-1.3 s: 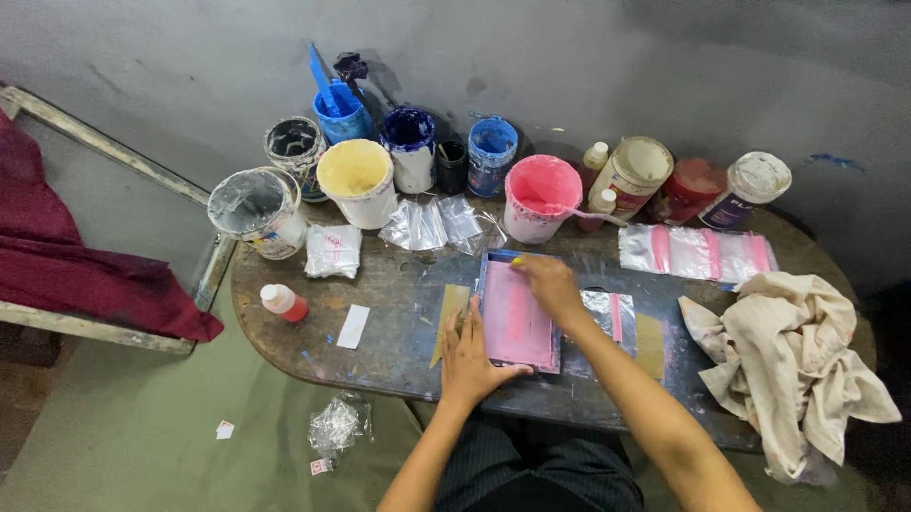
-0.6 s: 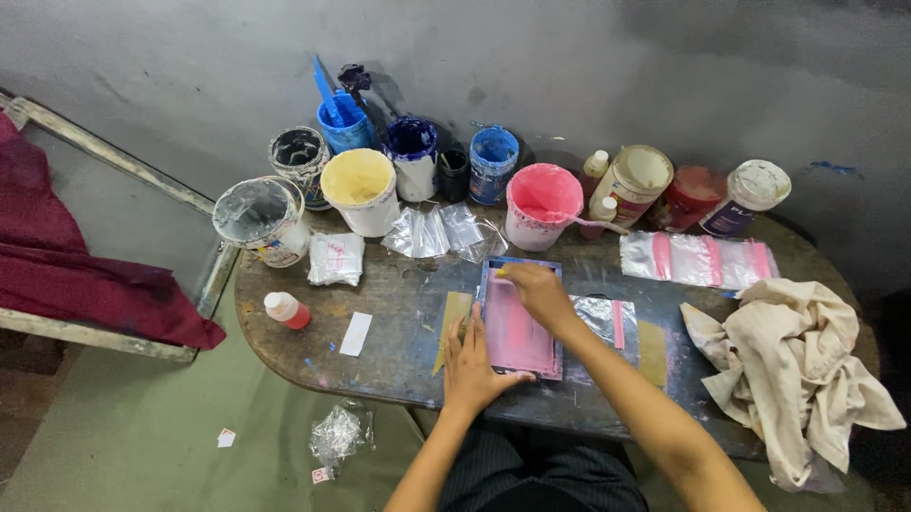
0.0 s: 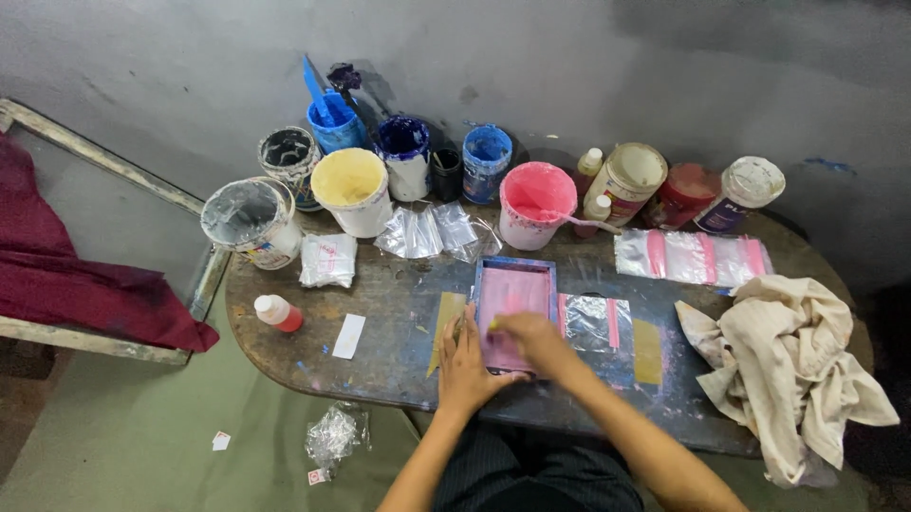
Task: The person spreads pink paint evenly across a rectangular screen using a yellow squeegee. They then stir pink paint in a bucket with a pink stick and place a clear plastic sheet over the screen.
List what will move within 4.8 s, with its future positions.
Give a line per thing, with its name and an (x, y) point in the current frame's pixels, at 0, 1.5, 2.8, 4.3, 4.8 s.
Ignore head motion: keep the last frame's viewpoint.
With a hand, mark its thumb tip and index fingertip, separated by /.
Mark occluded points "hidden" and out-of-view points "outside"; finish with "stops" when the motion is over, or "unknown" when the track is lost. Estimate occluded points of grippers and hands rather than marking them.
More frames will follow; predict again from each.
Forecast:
yellow squeegee: (494, 326) (507, 363) (505, 369) (495, 367) (489, 368)
left hand: (521, 382)/(469, 310) (530, 400)/(480, 314) (478, 324)/(452, 330) (468, 325)/(456, 330) (467, 324)/(456, 331)
right hand: (506, 331)/(487, 330) (510, 371)/(504, 360) (626, 328)/(647, 315) stops

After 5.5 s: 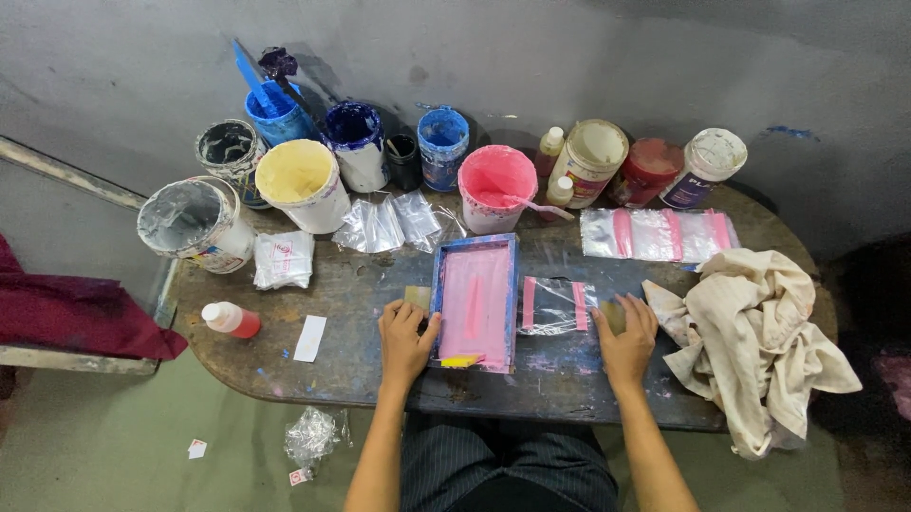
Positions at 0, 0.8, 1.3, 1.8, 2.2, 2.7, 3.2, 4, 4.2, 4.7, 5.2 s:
yellow squeegee: (457, 361) (439, 357) (394, 365) (391, 377) (428, 356) (449, 349) (458, 344) (468, 342) (466, 343) (466, 342) (459, 340)
blue-framed printing screen: (474, 303) (456, 294) (399, 304) (395, 314) (434, 299) (458, 296) (463, 292) stops
left hand: (438, 317)/(428, 325) (421, 311)/(414, 322) (364, 327)/(355, 335) (359, 337)/(349, 345) (396, 313)/(385, 317) (420, 308)/(408, 312) (427, 305)/(416, 305) stops
right hand: (592, 312)/(616, 297) (600, 313)/(622, 298) (617, 307)/(622, 300) (465, 351)/(464, 336) (469, 357)/(480, 325) (489, 354)/(504, 322) (495, 350)/(510, 319) (501, 345)/(517, 318) (500, 344)/(516, 317) (500, 345)/(515, 317) (514, 338)/(518, 314)

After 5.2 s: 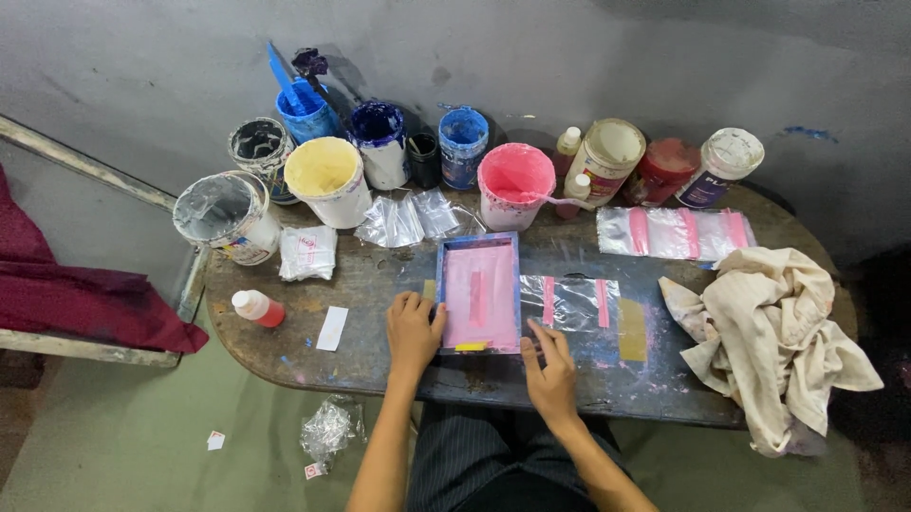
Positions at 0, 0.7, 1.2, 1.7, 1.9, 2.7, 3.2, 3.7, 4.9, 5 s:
yellow squeegee: (470, 346) (396, 377) (364, 401) (351, 392) (352, 389) (336, 377) stops
blue-framed printing screen: (478, 293) (398, 315) (359, 339) (353, 332) (354, 331) (342, 320) stops
clear plastic sheet with pink stripes: (552, 303) (552, 303) (552, 303) (552, 303) (552, 303) (533, 314) (533, 307) stops
left hand: (442, 307)/(433, 309) (361, 338)/(354, 343) (327, 364)/(319, 367) (320, 350)/(307, 356) (322, 347)/(308, 354) (464, 308)/(458, 303) (458, 294)/(447, 282) stops
right hand: (525, 345)/(529, 321) (457, 376)/(456, 348) (417, 395)/(416, 363) (402, 391)/(408, 360) (403, 388)/(408, 357) (616, 307)/(624, 299) (608, 304)/(613, 298) (617, 298)/(616, 297) (614, 304)/(628, 289) (612, 307)/(619, 291)

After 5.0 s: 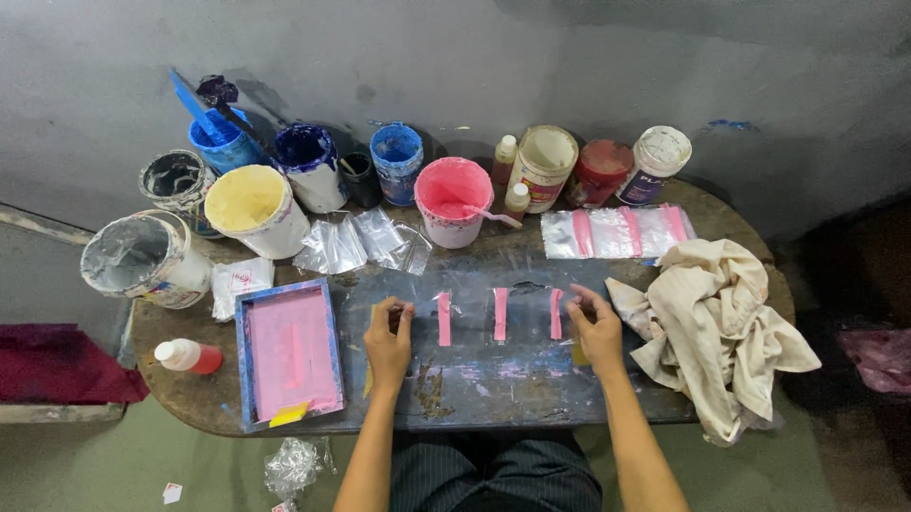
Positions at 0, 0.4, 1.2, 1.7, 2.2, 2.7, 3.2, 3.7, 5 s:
clear plastic sheet with pink stripes: (491, 314) (493, 313) (497, 311) (580, 246) (619, 225) (610, 235) (620, 225) stops
pink paint bucket: (454, 201) (454, 201) (454, 201) (454, 201) (454, 201) (454, 201) (454, 201) (443, 202) (483, 256)
pink stirring stick: (492, 216) (492, 216) (492, 216) (492, 216) (492, 216) (492, 216) (492, 216) (475, 221) (536, 320)
left hand: (406, 307)/(402, 303) (405, 313)/(417, 315) (415, 311)/(416, 293) (489, 261)/(488, 235) (547, 232)/(543, 209) (544, 241)/(540, 219) (473, 236)/(409, 216) (474, 234)/(410, 205) (485, 292)/(438, 238)
right hand: (566, 307)/(571, 290) (572, 302)/(571, 296) (578, 296)/(576, 292) (656, 233)/(664, 223) (701, 207)/(707, 200) (684, 220)/(697, 209) (572, 227)/(586, 210) (475, 231)/(476, 222) (550, 330)/(546, 321)

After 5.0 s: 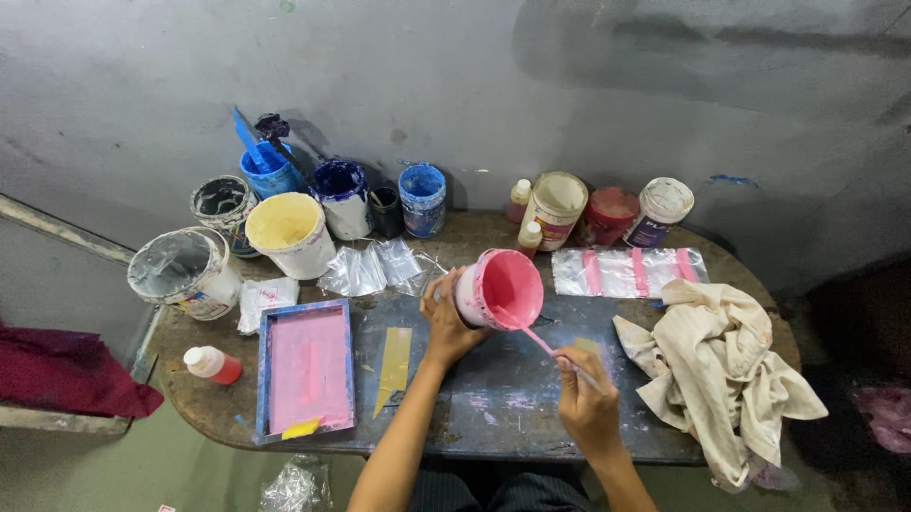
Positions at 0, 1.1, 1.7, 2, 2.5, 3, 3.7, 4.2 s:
pink paint bucket: (500, 290) (502, 309) stops
pink stirring stick: (549, 351) (557, 346) (549, 375) (535, 378) (535, 369) (542, 367) (520, 391) (544, 360)
left hand: (498, 327)/(457, 273) (490, 324)/(470, 278) stops
right hand: (562, 365)/(558, 355) (567, 364)/(562, 349) (559, 389)/(549, 377) (545, 390)/(535, 378) (540, 385)/(534, 375) (550, 385)/(545, 376) (526, 410)/(516, 399) (548, 385)/(541, 366)

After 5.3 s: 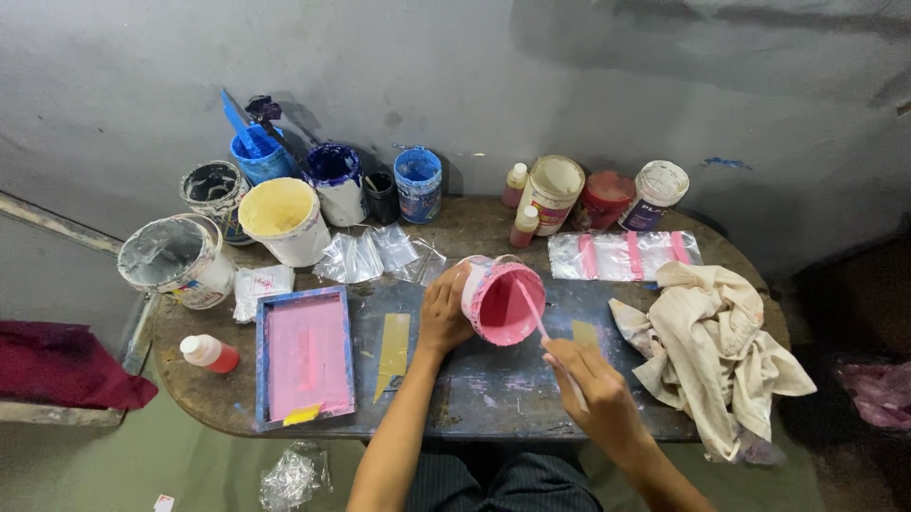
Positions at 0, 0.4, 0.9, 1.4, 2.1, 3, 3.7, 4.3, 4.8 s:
pink stirring stick: (548, 343) (551, 345) (544, 350) (529, 359) (548, 342) (535, 342) (533, 368) (550, 361) (552, 354)
right hand: (549, 362)/(546, 342) (558, 365)/(549, 347) (550, 360)/(544, 350) (536, 369)/(527, 361) (554, 363)/(547, 348) (539, 365)/(531, 340) (538, 381)/(528, 370) (558, 382)/(554, 367) (556, 376)/(553, 359)

